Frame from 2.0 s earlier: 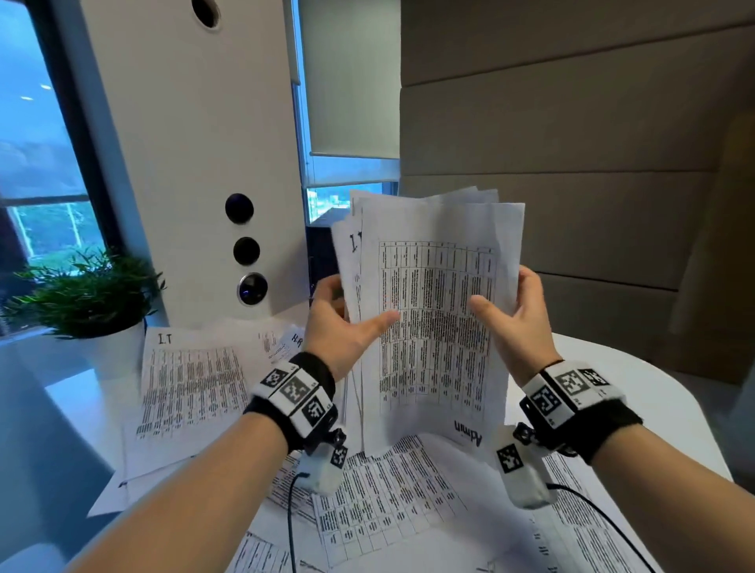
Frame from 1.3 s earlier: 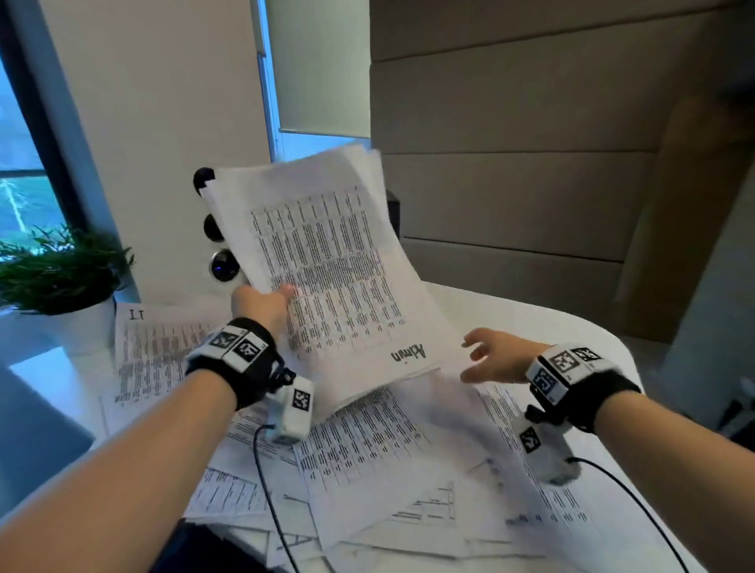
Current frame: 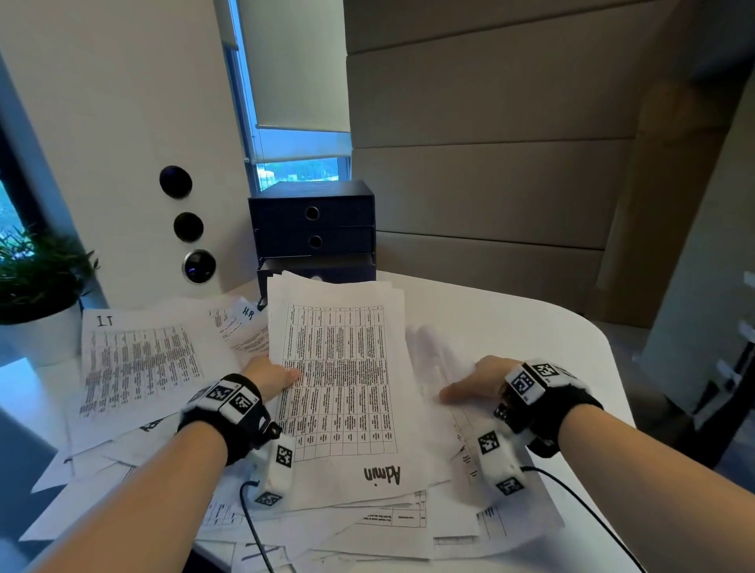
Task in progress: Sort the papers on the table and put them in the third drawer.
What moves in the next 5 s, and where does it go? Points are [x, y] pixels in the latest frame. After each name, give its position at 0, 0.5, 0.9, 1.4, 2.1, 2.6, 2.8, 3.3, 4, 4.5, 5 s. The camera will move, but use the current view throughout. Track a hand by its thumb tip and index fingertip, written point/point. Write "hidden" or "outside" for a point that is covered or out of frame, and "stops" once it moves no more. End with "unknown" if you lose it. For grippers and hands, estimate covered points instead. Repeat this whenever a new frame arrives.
stack of printed papers: [342, 384] [330, 381] [320, 380] [365, 394] [316, 255] [428, 272] [438, 276] [421, 326] [366, 286] [376, 297] [407, 267]
loose bunch of printed sheets: [466, 437] [451, 419] [431, 379] [459, 338] [477, 196] [449, 120] [434, 138] [453, 196] [480, 303] [477, 292] [493, 267]
left hand: [297, 371]/[286, 368] [286, 370]/[270, 377] [269, 371]/[250, 368] [321, 363]/[313, 352] [270, 256]/[263, 262] [380, 229]/[383, 206] [395, 237]/[395, 228] [398, 269]/[397, 266] [329, 277]/[323, 277] [340, 287]/[334, 287] [363, 246]/[362, 241]
right hand: [436, 403]/[465, 399] [445, 388]/[464, 376] [465, 349]/[471, 334] [502, 306]/[499, 303] [551, 188]/[554, 177] [496, 184]/[499, 175] [488, 198]/[498, 186] [495, 242]/[500, 237] [499, 300]/[502, 293] [496, 290]/[497, 282] [483, 251]/[488, 244]

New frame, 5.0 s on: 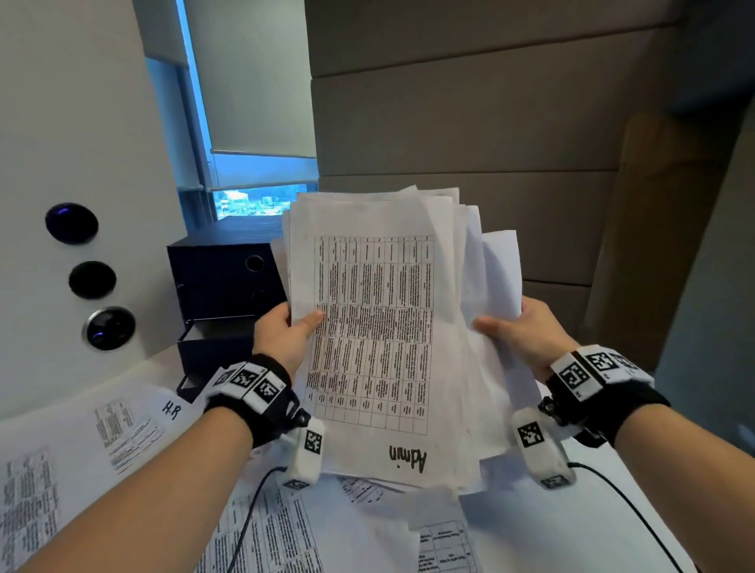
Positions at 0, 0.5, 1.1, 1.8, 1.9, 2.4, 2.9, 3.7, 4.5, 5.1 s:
stack of printed papers: [375, 337] [314, 306] [362, 297] [366, 324] [385, 327] [375, 334] [281, 325] [231, 446] [279, 433] [278, 415]
loose bunch of printed sheets: [490, 348] [474, 305] [509, 302] [516, 341] [516, 351] [510, 359] [453, 344] [295, 342] [278, 306] [288, 427]
left hand: [317, 311]/[317, 303] [248, 298]/[238, 287] [299, 297]/[291, 283] [303, 290]/[293, 282] [316, 290]/[304, 286] [302, 294]/[280, 297] [195, 323]/[200, 295] [160, 329]/[193, 338] [212, 361]/[210, 352] [197, 388]/[207, 398]
right hand: [474, 320]/[480, 309] [496, 279]/[501, 269] [485, 269]/[500, 254] [491, 295]/[506, 283] [483, 301]/[497, 291] [487, 295]/[492, 298] [456, 288]/[460, 290] [286, 255]/[294, 225] [326, 204]/[334, 209] [343, 343]/[349, 358]

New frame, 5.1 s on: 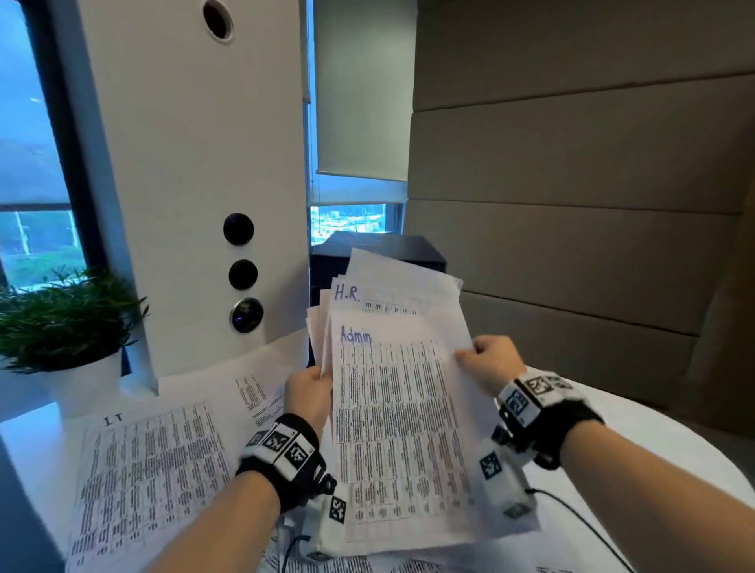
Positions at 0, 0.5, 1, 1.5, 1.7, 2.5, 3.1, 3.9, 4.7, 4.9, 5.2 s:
stack of printed papers: [399, 408] [404, 402] [399, 358] [410, 381] [411, 381] [361, 352] [294, 339] [312, 342] [294, 337] [299, 342] [318, 369]
printed sheets headed Admin in black: hidden hidden outside outside outside outside outside outside outside outside [583, 567]
left hand: [335, 373]/[345, 383] [356, 371]/[357, 354] [337, 326]/[333, 321] [363, 347]/[329, 337] [364, 341]/[317, 326] [306, 348]/[297, 346] [246, 353]/[208, 366] [261, 358]/[218, 366] [246, 357]/[206, 365] [247, 359]/[205, 368] [275, 376]/[253, 380]
right hand: [457, 354]/[462, 369] [449, 362]/[482, 356] [471, 339]/[469, 324] [471, 359]/[492, 335] [472, 349]/[501, 311] [479, 458]/[482, 418] [414, 547]/[442, 493] outside/[509, 564] outside/[506, 553] [519, 537]/[515, 525] [546, 381]/[531, 388]

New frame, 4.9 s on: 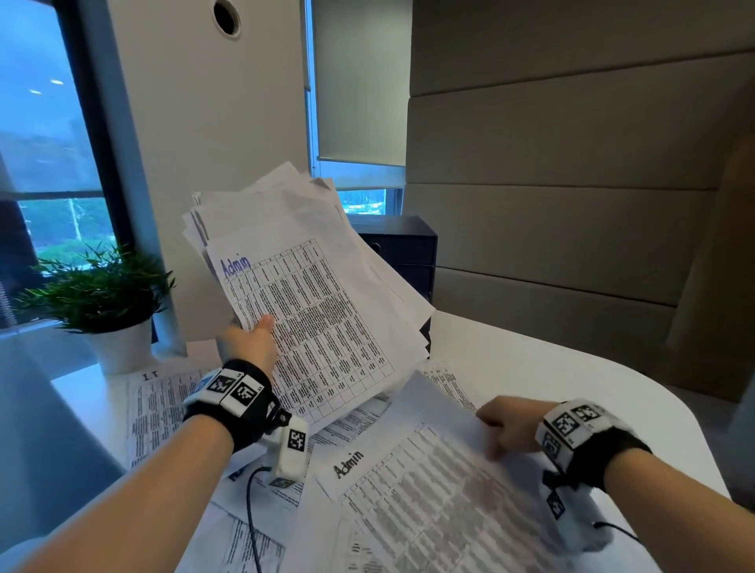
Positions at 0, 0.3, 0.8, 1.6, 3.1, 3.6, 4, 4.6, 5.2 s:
stack of printed papers: [309, 301] [325, 325] [329, 341] [371, 342] [424, 298] [421, 299] [415, 293] [423, 301] [416, 316]
printed sheets headed Admin in black: [442, 490] [510, 416] [475, 270] [421, 344] hidden hidden hidden hidden hidden
left hand: [267, 314]/[232, 323] [289, 329]/[271, 335] [293, 340]/[285, 341] [355, 321]/[345, 321] [396, 299]/[361, 270] [394, 279]/[337, 235] [380, 283]/[357, 270] [396, 294]/[376, 279] [385, 303]/[370, 287]
right hand: [492, 452]/[489, 443] [515, 326]/[502, 333] [549, 222]/[537, 214] [480, 335]/[479, 329] [459, 301]/[490, 272] [463, 266]/[500, 219] [456, 275]/[466, 279] [457, 189]/[457, 104] [440, 235]/[437, 230]

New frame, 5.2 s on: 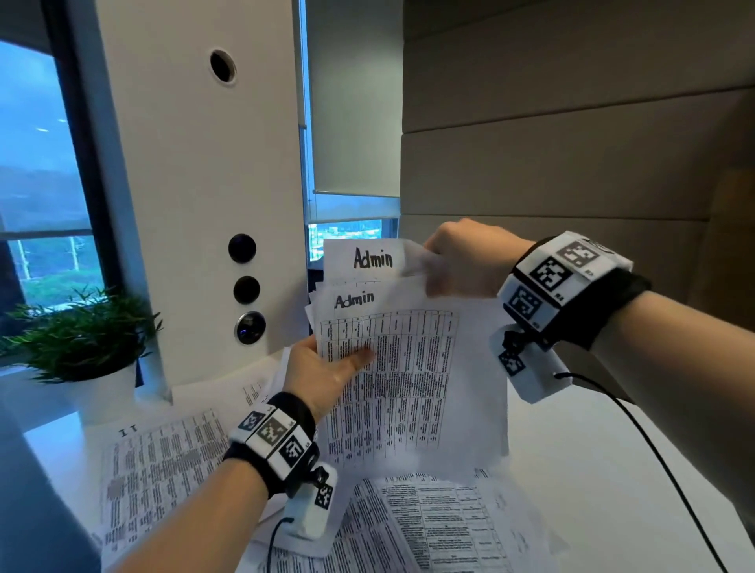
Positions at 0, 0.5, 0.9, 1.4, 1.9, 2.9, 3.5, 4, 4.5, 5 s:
stack of printed papers: [410, 366] [412, 345] [415, 386] [427, 414] [429, 420] [432, 425] [419, 357] [423, 362] [425, 379] [433, 387]
left hand: [377, 353]/[362, 334] [314, 331]/[282, 326] [326, 357]/[308, 343] [332, 409]/[323, 386] [338, 404]/[331, 368] [365, 389]/[394, 369] [341, 354]/[353, 343] [374, 351]/[356, 362] [392, 352]/[352, 324] [401, 317]/[342, 259]
right hand: [433, 281]/[430, 276] [500, 299]/[509, 291] [493, 391]/[497, 377] [523, 417]/[524, 408] [528, 417]/[527, 406] [516, 404]/[511, 388] [484, 358]/[491, 340] [482, 331]/[480, 339] [472, 345]/[497, 321] [486, 328]/[525, 280]

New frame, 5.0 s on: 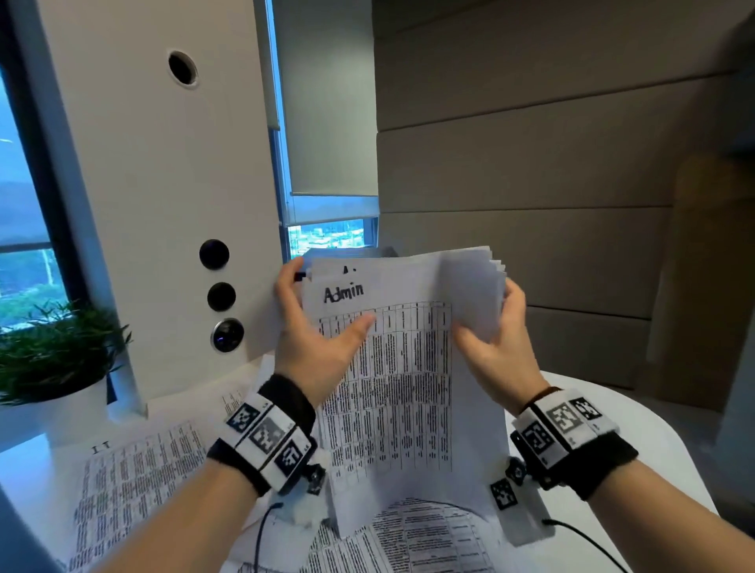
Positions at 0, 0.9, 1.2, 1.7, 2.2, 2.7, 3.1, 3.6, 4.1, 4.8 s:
stack of printed papers: [403, 384] [406, 385] [403, 382] [413, 372] [405, 374] [357, 352] [344, 321] [343, 328] [344, 336] [345, 337]
left hand: [368, 316]/[305, 260] [314, 269]/[311, 271] [364, 321]/[326, 299] [384, 358]/[338, 340] [370, 427]/[350, 405] [307, 353]/[305, 362] [279, 322]/[279, 319] [290, 332]/[290, 328] [306, 350]/[278, 312] [309, 335]/[288, 328]
right hand: [455, 323]/[490, 272] [480, 289]/[482, 243] [460, 334]/[469, 306] [457, 360]/[474, 334] [468, 444]/[447, 421] [418, 368]/[412, 366] [400, 327]/[402, 323] [393, 322]/[388, 321] [380, 341]/[394, 323] [382, 330]/[402, 313]

